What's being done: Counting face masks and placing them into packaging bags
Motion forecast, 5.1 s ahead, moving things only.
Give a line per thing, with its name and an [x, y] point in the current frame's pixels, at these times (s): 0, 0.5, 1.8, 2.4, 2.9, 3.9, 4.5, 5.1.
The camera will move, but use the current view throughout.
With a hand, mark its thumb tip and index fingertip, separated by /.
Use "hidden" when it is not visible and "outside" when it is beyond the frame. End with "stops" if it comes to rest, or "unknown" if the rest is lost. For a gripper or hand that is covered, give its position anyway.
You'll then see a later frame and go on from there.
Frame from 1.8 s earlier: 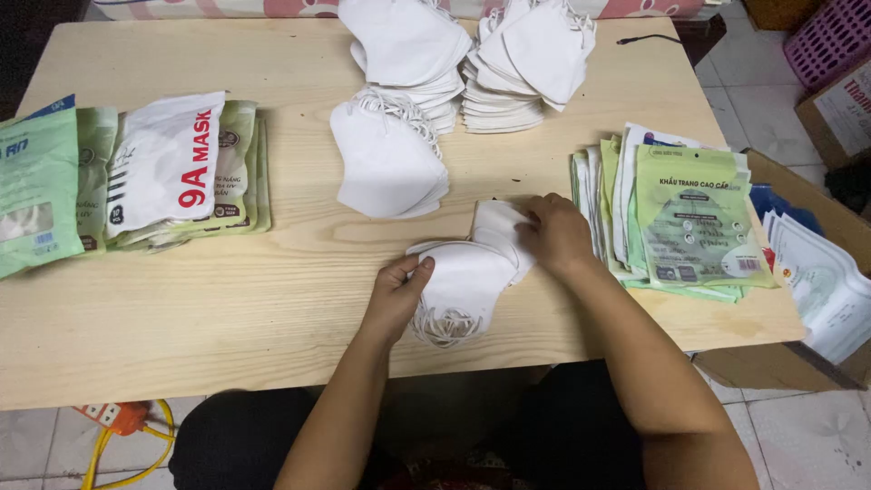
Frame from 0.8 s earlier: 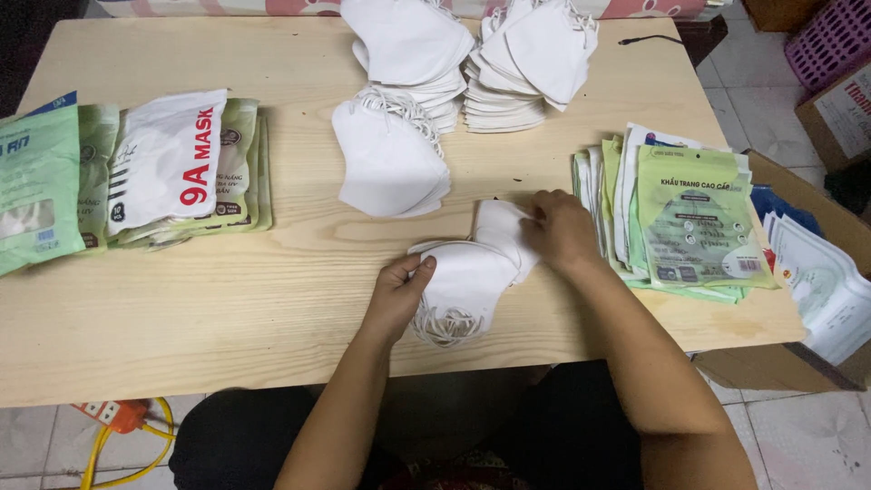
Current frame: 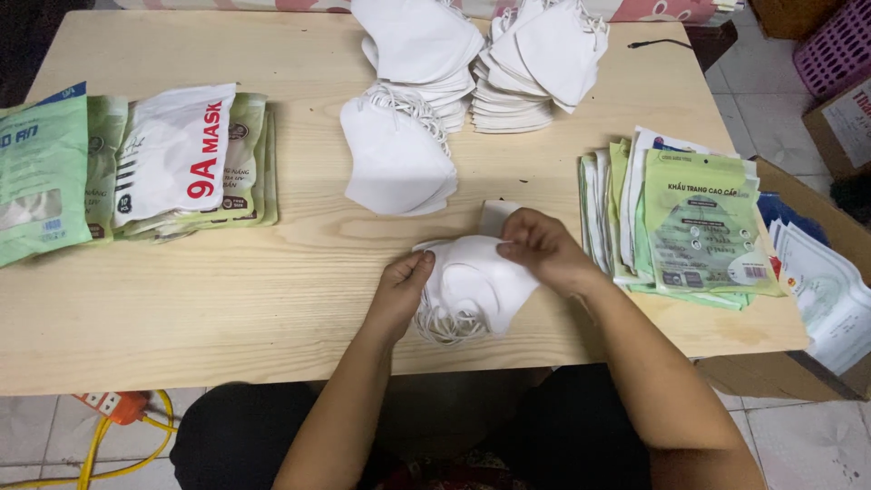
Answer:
small stack of white face masks: [498, 216] [498, 216] [498, 216] [498, 216] [541, 222] hidden hidden hidden
left hand: [428, 254]/[443, 259] [427, 249]/[444, 262] [442, 267]/[455, 259] [421, 245]/[432, 236] [420, 248]/[431, 238] [422, 241]/[442, 235] [415, 244]/[434, 236] [437, 252]/[445, 247]
right hand: [500, 248]/[503, 236] [492, 250]/[494, 240] [485, 253]/[485, 243] [523, 231]/[529, 197] [571, 209]/[579, 187] [486, 252]/[492, 240] [521, 233]/[527, 223] [483, 249]/[487, 245]

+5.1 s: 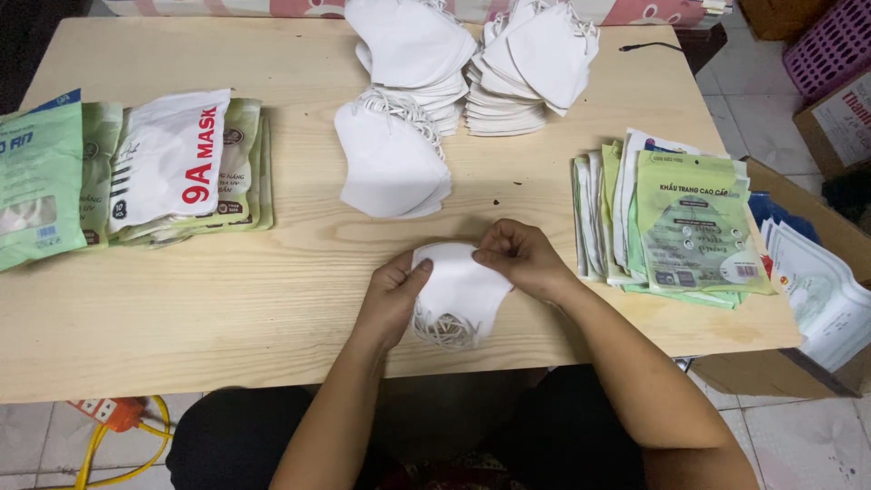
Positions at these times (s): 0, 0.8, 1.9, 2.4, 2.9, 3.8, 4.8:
stack of white face masks: [460, 286] [413, 261] [440, 280] [460, 281] stops
small stack of white face masks: hidden [491, 248] [506, 217] stops
left hand: [431, 258]/[439, 252] [372, 243]/[377, 227] [419, 252]/[428, 238] [414, 251]/[431, 240] [429, 254]/[440, 240] [422, 256]/[429, 239] [436, 262]/[441, 246]
right hand: [477, 254]/[481, 249] [493, 252]/[499, 209] [509, 239]/[513, 230] [466, 258]/[471, 248] [519, 207]/[522, 202] [542, 207]/[547, 195] [476, 252]/[479, 245]

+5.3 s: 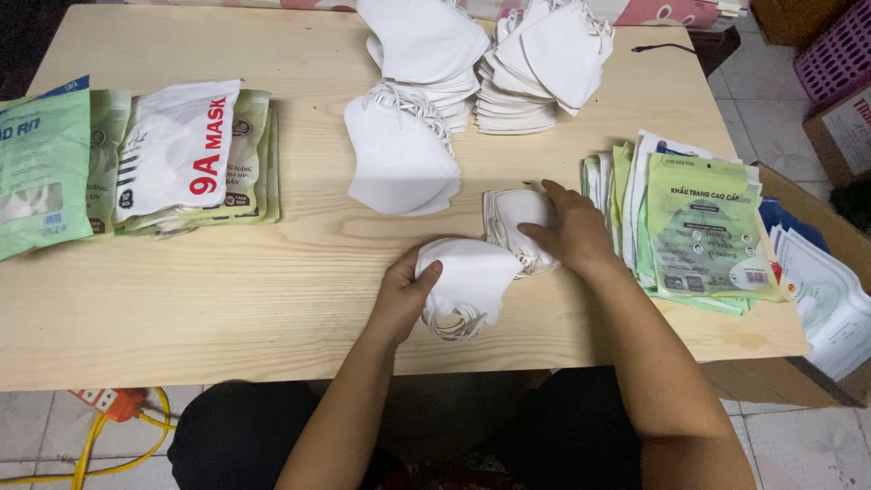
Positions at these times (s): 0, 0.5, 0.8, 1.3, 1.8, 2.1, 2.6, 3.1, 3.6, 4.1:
stack of white face masks: [467, 280] [466, 278] [445, 281] [463, 283] [446, 282] [465, 283] [466, 280] [462, 277] [461, 279] [452, 284]
left hand: [438, 259]/[440, 236] [439, 264]/[449, 250] [429, 250]/[444, 247] [424, 246]/[446, 259] [422, 245]/[442, 256] [419, 242]/[443, 258] [438, 258]/[441, 247] [419, 248]/[435, 232] [419, 248]/[436, 239] [421, 247]/[438, 241]
right hand: [524, 226]/[545, 184] [558, 216]/[564, 194] [525, 248]/[523, 218] [476, 257]/[481, 242] [513, 233]/[515, 225] [479, 249]/[481, 246] [530, 221]/[539, 190] [549, 210]/[550, 198] [593, 188]/[599, 185] [498, 227]/[501, 223]

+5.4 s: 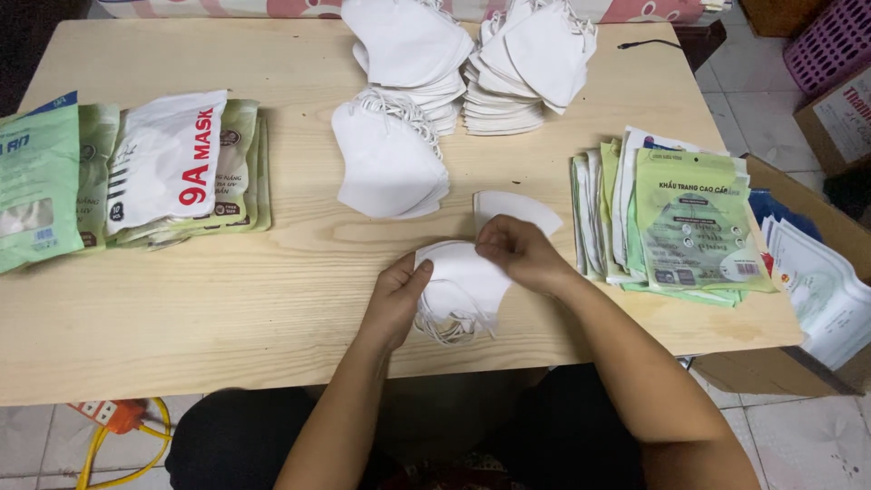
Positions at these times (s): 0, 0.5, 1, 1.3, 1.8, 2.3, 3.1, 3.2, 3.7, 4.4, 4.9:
stack of white face masks: [460, 284] [455, 277] [456, 281] [443, 281] [457, 284] [443, 289] [461, 288] [462, 289] [462, 287] [463, 283] [407, 247]
small stack of white face masks: [517, 210] [517, 210] [517, 210] [517, 210] [517, 210] [517, 210] [517, 210] [517, 210] [514, 228] [515, 262] [517, 299]
left hand: [430, 259]/[442, 247] [418, 253]/[428, 239] [418, 255]/[428, 242] [417, 255]/[428, 242] [413, 247]/[433, 244] [416, 254]/[429, 244] [422, 262]/[424, 248] [422, 265]/[424, 253] [423, 261]/[428, 249] [416, 254]/[422, 242] [339, 255]/[338, 238]
right hand: [483, 246]/[479, 242] [512, 233]/[528, 191] [554, 190]/[561, 176] [543, 216]/[552, 198] [484, 249]/[485, 239] [518, 228]/[522, 216] [499, 226]/[497, 223] [511, 219]/[510, 199] [525, 218]/[526, 202] [485, 253]/[482, 247] [463, 252]/[463, 239]

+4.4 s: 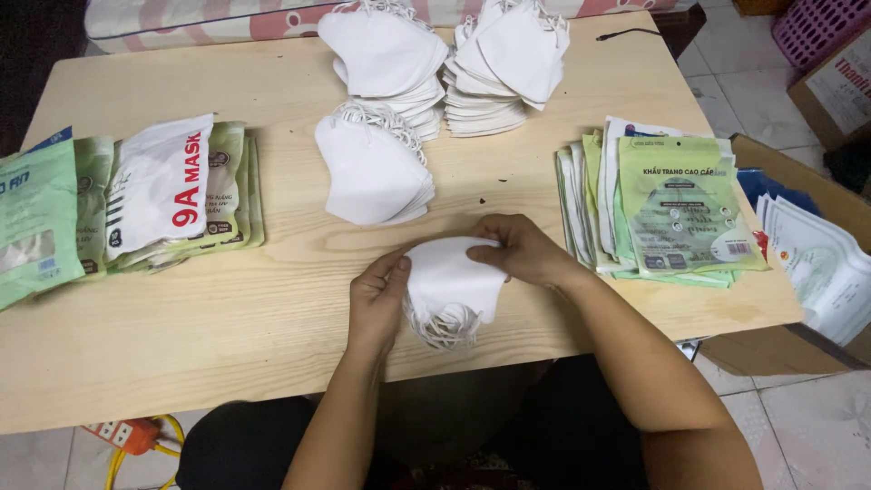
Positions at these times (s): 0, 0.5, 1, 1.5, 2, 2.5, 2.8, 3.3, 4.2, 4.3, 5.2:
stack of white face masks: [452, 282] [391, 249] [389, 266] [448, 288] [444, 284] [453, 289] [451, 289] [455, 289] [453, 287] [453, 286] [435, 288]
small stack of white face masks: [481, 252] [479, 285] [519, 232] [562, 215] [506, 210] stops
left hand: [403, 257]/[409, 244] [325, 262]/[323, 245] [338, 261]/[335, 251] [411, 267]/[411, 257] [411, 262]/[415, 251] [418, 267]/[422, 258] [412, 259]/[425, 251] [422, 265]/[428, 249] [420, 263]/[425, 249] [419, 263]/[424, 249] [411, 258]/[419, 245]
right hand: [472, 250]/[469, 245] [448, 251]/[447, 238] [475, 281]/[443, 257] [527, 209]/[526, 183] [519, 207]/[517, 200] [466, 257]/[464, 250] [459, 257]/[458, 251] [499, 217]/[500, 194] [524, 209]/[523, 193] [525, 210]/[526, 191] [488, 247]/[481, 233]

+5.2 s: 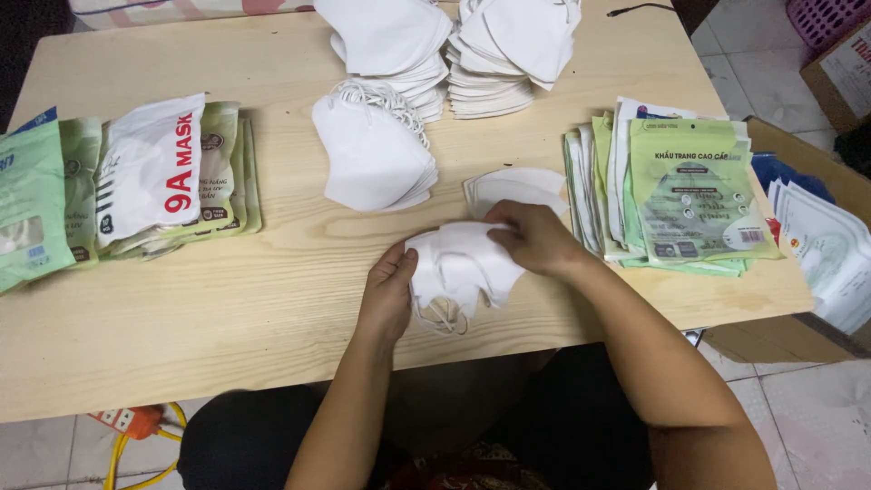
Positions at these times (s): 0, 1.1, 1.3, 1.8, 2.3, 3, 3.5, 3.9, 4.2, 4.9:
stack of white face masks: [438, 276] [451, 273] [443, 279] [454, 275] [458, 275] [454, 273] [446, 280] [455, 272] stops
right hand: [492, 234]/[486, 220] [471, 235]/[467, 225] [488, 218]/[483, 207] [466, 243]/[463, 239] [513, 208]/[523, 178] [527, 197]/[529, 184] [491, 230]/[489, 218] [467, 239]/[471, 233] [495, 220]/[492, 215] [529, 187]/[531, 176]

